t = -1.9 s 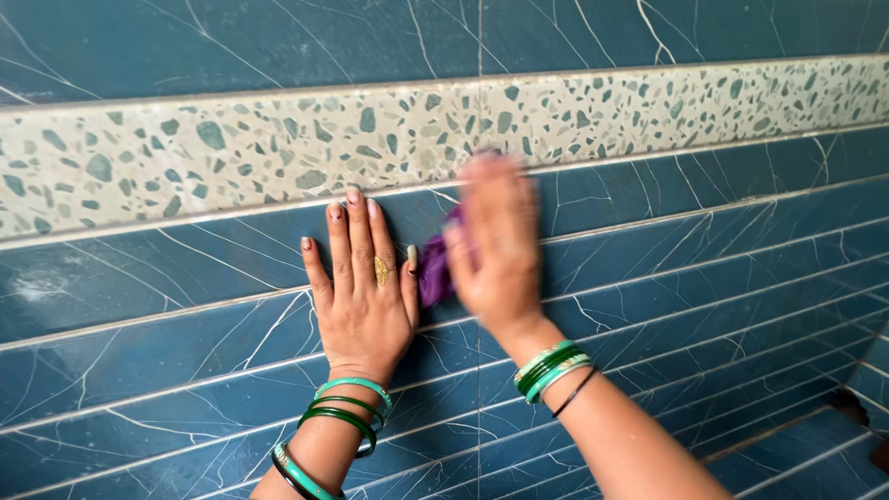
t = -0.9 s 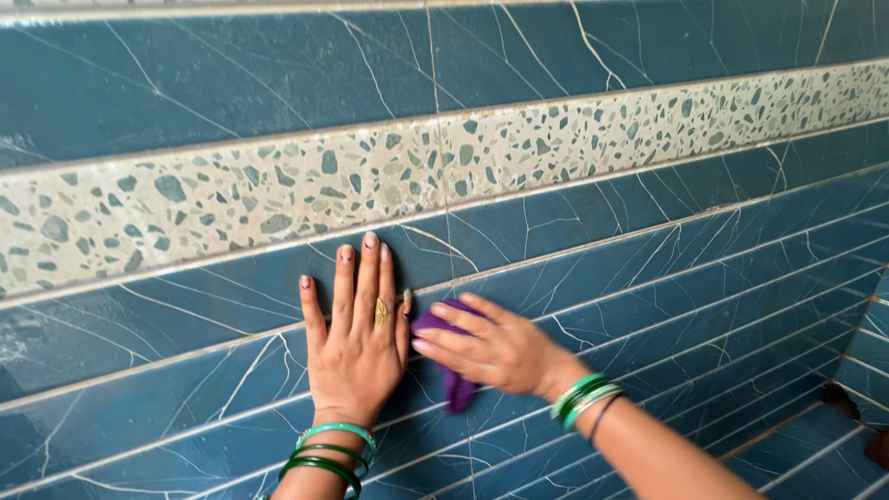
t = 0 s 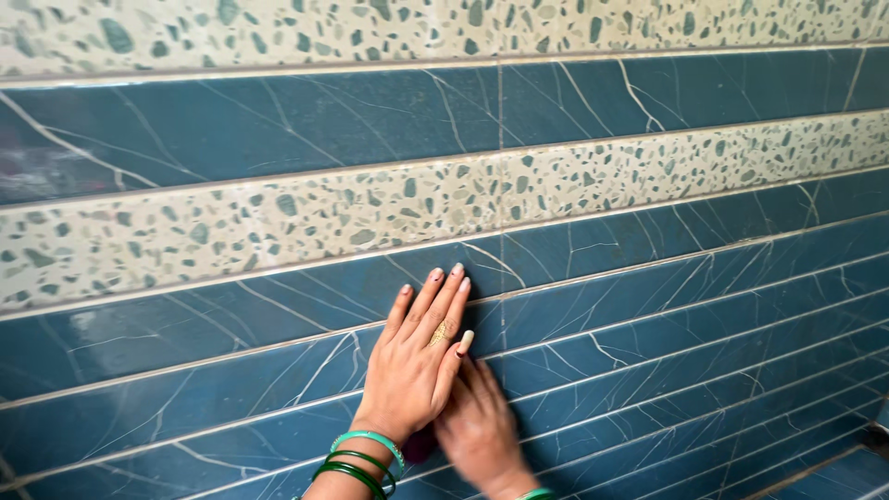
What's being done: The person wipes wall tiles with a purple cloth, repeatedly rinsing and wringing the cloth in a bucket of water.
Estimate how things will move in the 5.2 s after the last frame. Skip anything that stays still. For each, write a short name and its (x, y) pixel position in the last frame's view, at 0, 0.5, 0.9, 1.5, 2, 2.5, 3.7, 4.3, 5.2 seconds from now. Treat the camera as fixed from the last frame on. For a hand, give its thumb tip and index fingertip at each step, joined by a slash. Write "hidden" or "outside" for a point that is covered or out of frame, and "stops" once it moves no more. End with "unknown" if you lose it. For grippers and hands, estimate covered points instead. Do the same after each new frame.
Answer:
purple cloth: (422, 443) (487, 291) (314, 478) (269, 411) (361, 326) (319, 455) (361, 304) (191, 317) (236, 237)
left hand: (461, 336)/(458, 277) (251, 308)/(239, 244) (246, 320)/(236, 258) (247, 326)/(233, 258) (242, 338)/(239, 269) (222, 344)/(217, 267) (88, 310)/(34, 243) (26, 316)/(10, 237) (22, 292)/outside
right hand: (438, 401)/(454, 357) (489, 282)/(529, 252) (295, 482)/(264, 461) (258, 431)/(278, 360) (351, 303)/(330, 287) (251, 493)/(229, 481) (364, 317)/(335, 286) (201, 330)/(120, 292) (249, 271)/(196, 237)

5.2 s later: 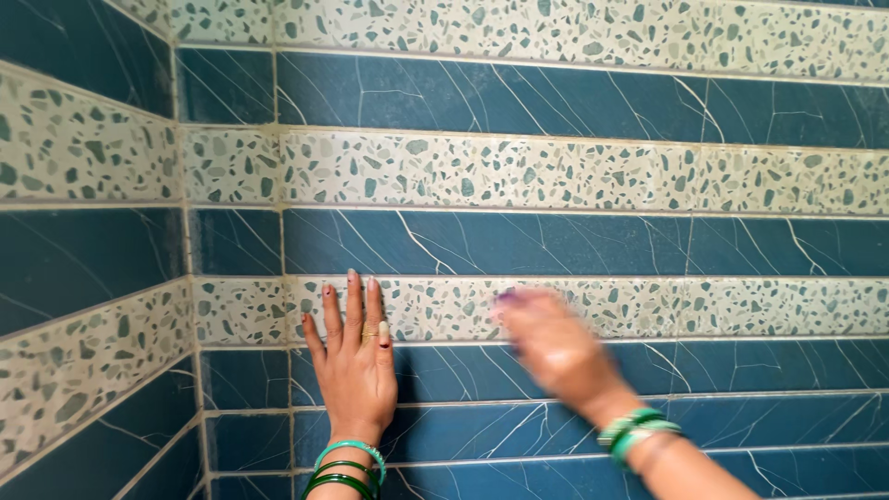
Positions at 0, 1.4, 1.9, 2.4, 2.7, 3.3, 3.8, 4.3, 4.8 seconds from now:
purple cloth: (520, 314) (408, 316) (598, 353) (453, 437) (586, 424) (520, 443) (439, 448) (598, 454) (498, 482)
left hand: (381, 328)/(372, 280) (388, 327)/(370, 277) (396, 333)/(375, 281) (396, 334)/(377, 282) (404, 337)/(380, 284) (412, 389)/(402, 338) (413, 391)/(402, 340) stops
right hand: (516, 338)/(502, 310) (416, 343)/(410, 301) (582, 359)/(611, 322) (460, 465)/(448, 437) (560, 430)/(598, 403) (521, 451)/(511, 408) (424, 468)/(424, 422) (580, 449)/(615, 421) outside/(490, 463)

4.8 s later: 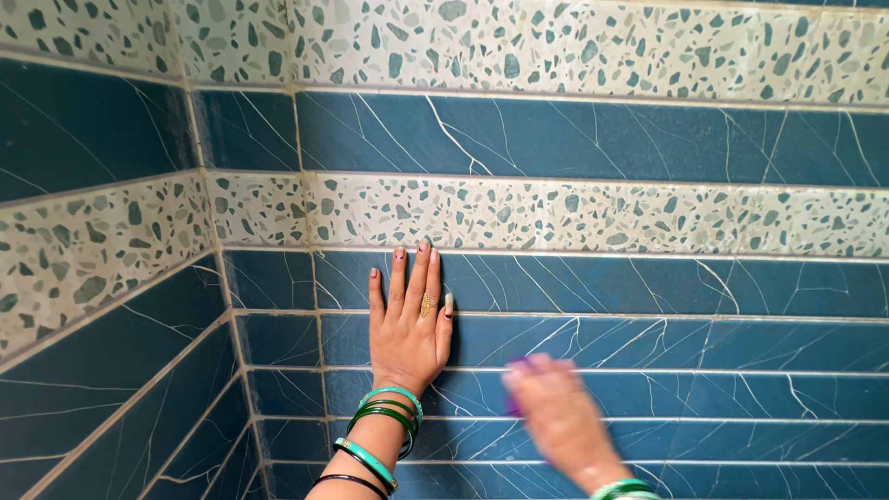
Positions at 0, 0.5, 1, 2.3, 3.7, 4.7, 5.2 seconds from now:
purple cloth: (522, 389) (524, 395) (628, 424) (503, 315) outside (824, 1) (699, 24)
left hand: (446, 303)/(432, 251) (453, 306)/(434, 255) (456, 311)/(441, 261) (480, 348)/(487, 299) (581, 32)/outside (594, 18)/outside (582, 25)/outside
right hand: (530, 407)/(515, 371) (512, 407)/(543, 375) (617, 412)/(649, 377) (495, 342)/(498, 294) outside outside outside

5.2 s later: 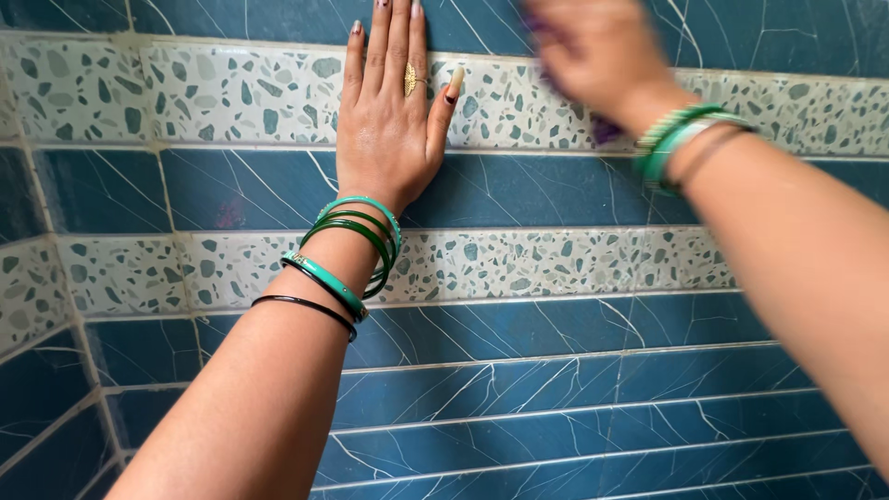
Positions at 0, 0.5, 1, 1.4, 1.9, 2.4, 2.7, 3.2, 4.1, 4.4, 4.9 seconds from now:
purple cloth: (572, 76) (734, 99) (585, 89) (750, 268) (589, 393) outside outside outside outside outside outside
left hand: (452, 79)/(412, 0) (462, 80)/(413, 3) (449, 84)/(412, 7) (451, 98)/(421, 25) (537, 369)/(550, 321) outside outside outside outside outside outside
right hand: (556, 37)/(539, 1) (736, 93)/(761, 40) (580, 59)/(553, 14) (773, 238)/(799, 209) (580, 407)/(576, 358) outside outside outside outside outside outside

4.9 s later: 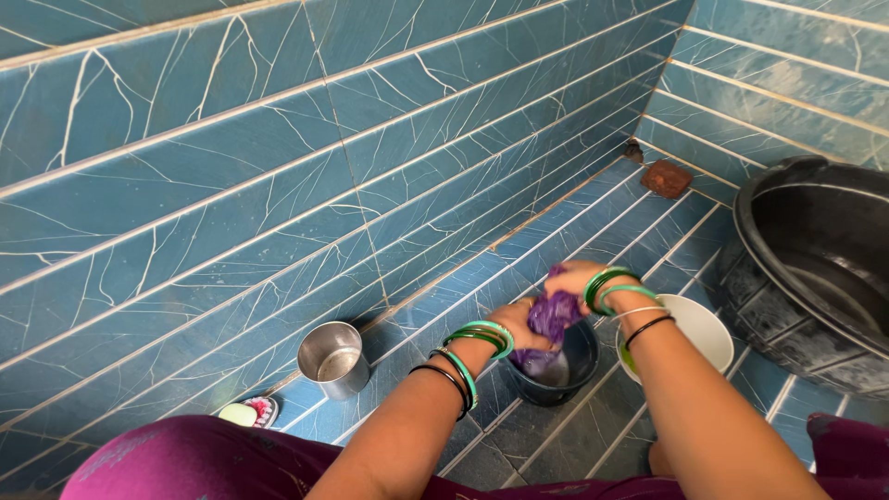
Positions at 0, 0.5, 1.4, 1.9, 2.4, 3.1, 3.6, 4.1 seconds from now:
purple cloth: (550, 317) (570, 272) (566, 258) (544, 252) (516, 195) outside hidden outside
left hand: (547, 349)/(534, 310) (561, 281)/(554, 249) (540, 250)/(539, 254) (547, 243)/(550, 252) (495, 164)/(511, 169) outside unknown
right hand: (549, 294)/(550, 290) (573, 248)/(551, 285) (554, 250)/(553, 265) (534, 243)/(546, 253) (514, 181)/(531, 164) outside unknown

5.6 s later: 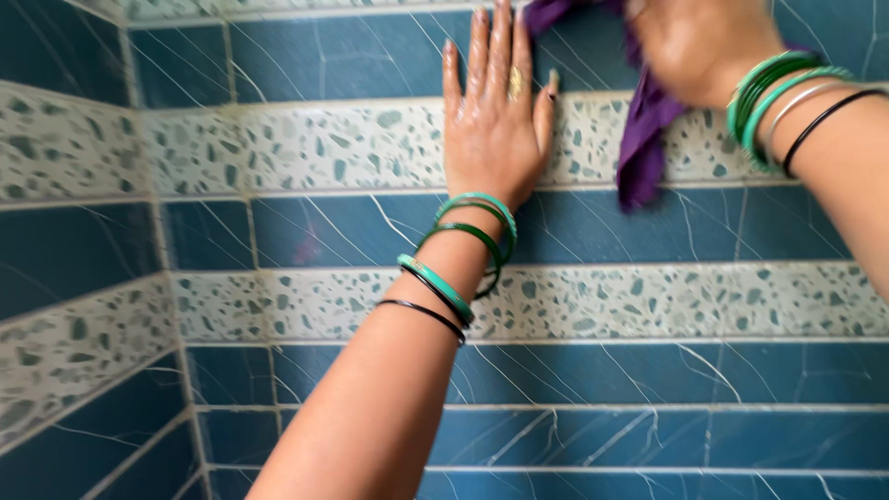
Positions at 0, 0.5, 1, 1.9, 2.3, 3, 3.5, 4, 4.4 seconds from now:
purple cloth: (642, 90) outside (704, 113) outside (626, 435) outside (843, 413) outside outside
left hand: (547, 88)/(514, 24) (553, 91)/(519, 31) (554, 82)/(517, 19) (562, 216)/(543, 150) (598, 345)/(585, 287) (601, 396)/(583, 339) (728, 422)/(704, 358) (725, 463)/(727, 407) (812, 447)/(816, 388)
right hand: (635, 16)/(650, 26) (720, 39)/(729, 55) (640, 26)/(654, 24) (861, 237)/(877, 240) (615, 434)/(617, 389) outside (809, 409)/(822, 377) outside (833, 409)/(835, 395)

